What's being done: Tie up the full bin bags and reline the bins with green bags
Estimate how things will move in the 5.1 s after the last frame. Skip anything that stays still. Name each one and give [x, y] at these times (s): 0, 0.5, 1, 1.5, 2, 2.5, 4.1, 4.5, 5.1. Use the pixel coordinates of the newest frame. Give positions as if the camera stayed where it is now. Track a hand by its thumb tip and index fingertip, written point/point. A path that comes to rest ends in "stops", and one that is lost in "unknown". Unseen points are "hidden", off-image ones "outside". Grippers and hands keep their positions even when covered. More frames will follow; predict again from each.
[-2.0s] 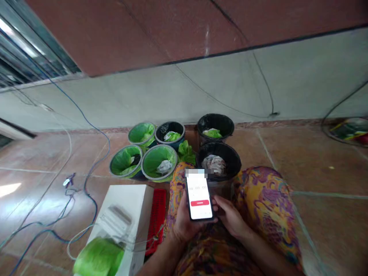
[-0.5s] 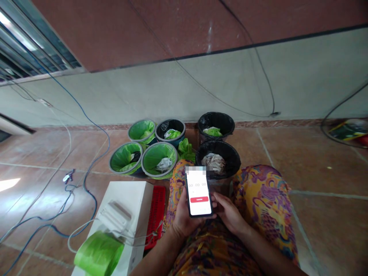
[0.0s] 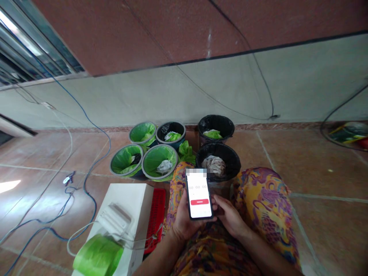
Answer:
smartphone: [199, 195] [199, 195] [200, 195] [200, 195] [200, 195] [200, 195] [141, 204] [137, 205] [137, 203]
left hand: [186, 190]/[208, 193] [187, 190]/[208, 193] [187, 190]/[208, 193] [187, 190]/[209, 193] [188, 190]/[208, 193] [188, 190]/[209, 193] [133, 208]/[146, 200] [132, 209]/[141, 201] [132, 208]/[144, 199]
right hand: [214, 197]/[210, 202] [214, 197]/[209, 200] [215, 197]/[210, 201] [215, 197]/[210, 200] [215, 197]/[210, 200] [215, 197]/[210, 199] [147, 210]/[151, 207] [142, 203]/[148, 204] [146, 200]/[149, 204]

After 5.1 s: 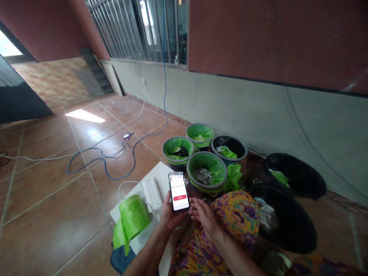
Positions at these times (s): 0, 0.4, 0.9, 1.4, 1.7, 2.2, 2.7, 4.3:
left hand: [173, 192]/[186, 193] [173, 193]/[186, 193] [173, 194]/[185, 193] [172, 193]/[183, 192] [172, 193]/[183, 192] [172, 193]/[183, 192] [169, 196]/[179, 193] [178, 210]/[183, 207]
right hand: [195, 198]/[189, 202] [194, 198]/[189, 201] [194, 198]/[188, 201] [192, 197]/[187, 199] [191, 196]/[187, 198] [190, 196]/[187, 197] [188, 193]/[185, 196] unknown

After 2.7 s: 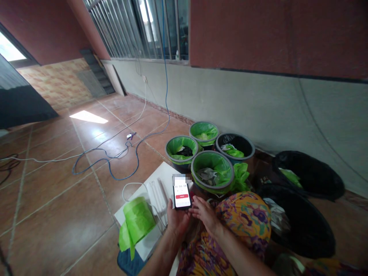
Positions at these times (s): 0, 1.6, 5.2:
black bin bag with red drawstring: [293, 219] hidden [280, 212]
left hand: [174, 198]/[184, 194] [184, 212]/[189, 209] [255, 187]/[255, 188]

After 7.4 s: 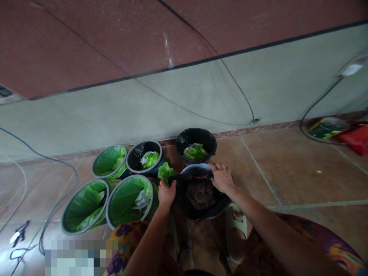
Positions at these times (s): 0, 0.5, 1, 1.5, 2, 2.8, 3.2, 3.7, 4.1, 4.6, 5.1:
left hand: [174, 182]/[164, 180] [189, 213]/[188, 212] [187, 196]/[186, 202] [190, 167]/[191, 171] [188, 168]/[192, 167] [197, 174]/[201, 179] [202, 177]/[207, 182] [195, 178]/[200, 176] [193, 179]/[196, 176] [196, 179]/[195, 180] [189, 180]/[191, 183]
right hand: [215, 178]/[210, 166] [207, 172]/[206, 174] [206, 165]/[201, 167] [197, 169]/[194, 168] [191, 169]/[192, 174] [194, 172]/[195, 177] [197, 161]/[192, 158] [203, 172]/[200, 174] [197, 177]/[193, 182] [198, 178]/[193, 181] [206, 171]/[206, 174]

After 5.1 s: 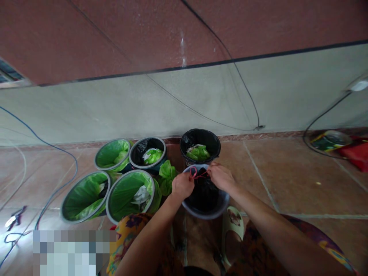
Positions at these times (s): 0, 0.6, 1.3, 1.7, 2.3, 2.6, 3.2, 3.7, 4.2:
left hand: [192, 179]/[193, 182] [199, 170]/[197, 175] [200, 175]/[201, 178] [200, 176]/[198, 176] [194, 176]/[198, 175] [195, 175]/[197, 175] [192, 178]/[195, 181] [199, 201]/[194, 179] [197, 184]/[202, 184]
right hand: [209, 171]/[209, 175] [206, 173]/[204, 176] [203, 176]/[194, 173] [203, 176]/[202, 181] [201, 173]/[197, 176] [199, 174]/[198, 181] [205, 174]/[204, 176] [211, 194]/[202, 173] [207, 187]/[200, 185]

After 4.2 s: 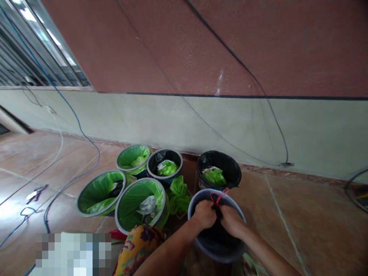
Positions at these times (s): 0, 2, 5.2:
black bin bag with red drawstring: [217, 226] [192, 167] [192, 167]
left hand: [213, 211]/[218, 213] [188, 185]/[188, 179] unknown
right hand: [223, 218]/[215, 213] [242, 177]/[246, 175] unknown

